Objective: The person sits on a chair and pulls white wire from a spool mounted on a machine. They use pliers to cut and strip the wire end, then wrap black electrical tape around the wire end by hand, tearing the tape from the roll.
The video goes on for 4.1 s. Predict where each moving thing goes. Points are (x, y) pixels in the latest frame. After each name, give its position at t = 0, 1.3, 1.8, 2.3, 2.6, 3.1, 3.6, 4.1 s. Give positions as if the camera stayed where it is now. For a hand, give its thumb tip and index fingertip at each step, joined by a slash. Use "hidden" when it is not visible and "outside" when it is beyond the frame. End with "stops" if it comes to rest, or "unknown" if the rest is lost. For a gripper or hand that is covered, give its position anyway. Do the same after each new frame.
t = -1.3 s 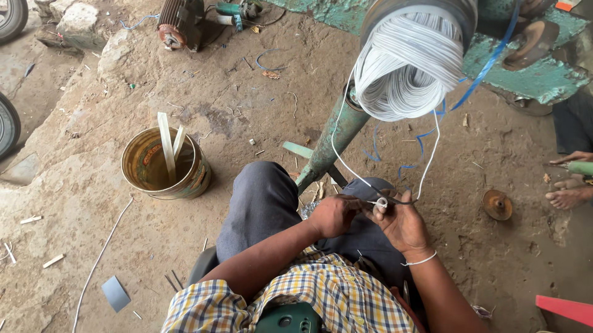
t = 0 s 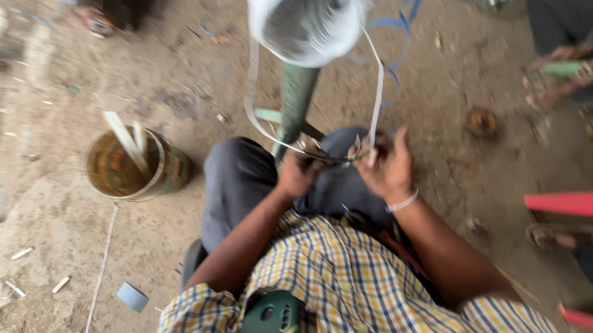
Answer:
white wire loop with black splice: (335, 160) (332, 159) (324, 149) (321, 151) (317, 156) (320, 154) (330, 153) (362, 128)
black tape roll with yellow label: hidden hidden hidden hidden (386, 136) (345, 150) (348, 165) (347, 159)
left hand: (324, 162)/(326, 157) (322, 157)/(333, 165) (316, 149)/(316, 143) (313, 152)/(312, 147) (335, 159)/(334, 138) (340, 165)/(340, 144) (333, 170)/(336, 159) (333, 167)/(334, 158)
right hand: (404, 130)/(372, 138) (405, 81)/(396, 63) unknown

